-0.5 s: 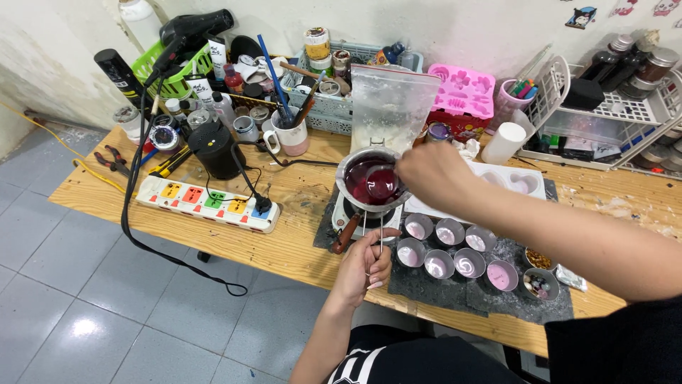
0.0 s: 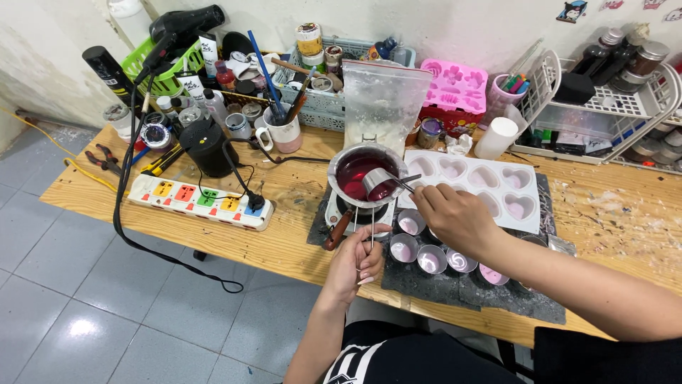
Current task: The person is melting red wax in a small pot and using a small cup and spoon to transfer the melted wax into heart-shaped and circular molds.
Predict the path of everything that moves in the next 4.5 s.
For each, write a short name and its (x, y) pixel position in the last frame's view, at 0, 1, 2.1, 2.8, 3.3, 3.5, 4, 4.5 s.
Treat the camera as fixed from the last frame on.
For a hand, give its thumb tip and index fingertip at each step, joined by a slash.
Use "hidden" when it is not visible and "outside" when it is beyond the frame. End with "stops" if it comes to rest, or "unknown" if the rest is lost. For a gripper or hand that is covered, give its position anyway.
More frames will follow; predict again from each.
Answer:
small empty metal cup: (377, 183) (397, 180) (389, 187) (389, 187) (384, 176) (386, 164) (452, 164) (502, 242)
metal tweezers: (403, 185) (423, 189) (416, 191) (417, 191) (411, 172) (410, 174) (475, 153) (522, 231)
right hand: (432, 206)/(422, 189) (432, 201)/(435, 198) (427, 206)/(430, 200) (428, 204)/(431, 201) (419, 182)/(433, 182) (423, 159)/(436, 164) (486, 152)/(502, 155) (529, 232)/(542, 234)

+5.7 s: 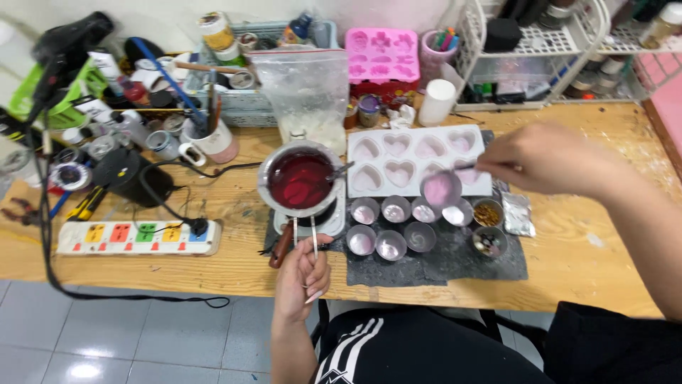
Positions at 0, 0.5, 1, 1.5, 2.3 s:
small metal cup with pink wax: (440, 189) (305, 179) (291, 179) stops
metal tweezers: (467, 166) (319, 154) (390, 132) (393, 225) (396, 246)
right hand: (481, 177)/(480, 171) (331, 155)/(343, 150) (398, 149)/(401, 133) (402, 235)/(400, 221) (394, 258)/(391, 234)

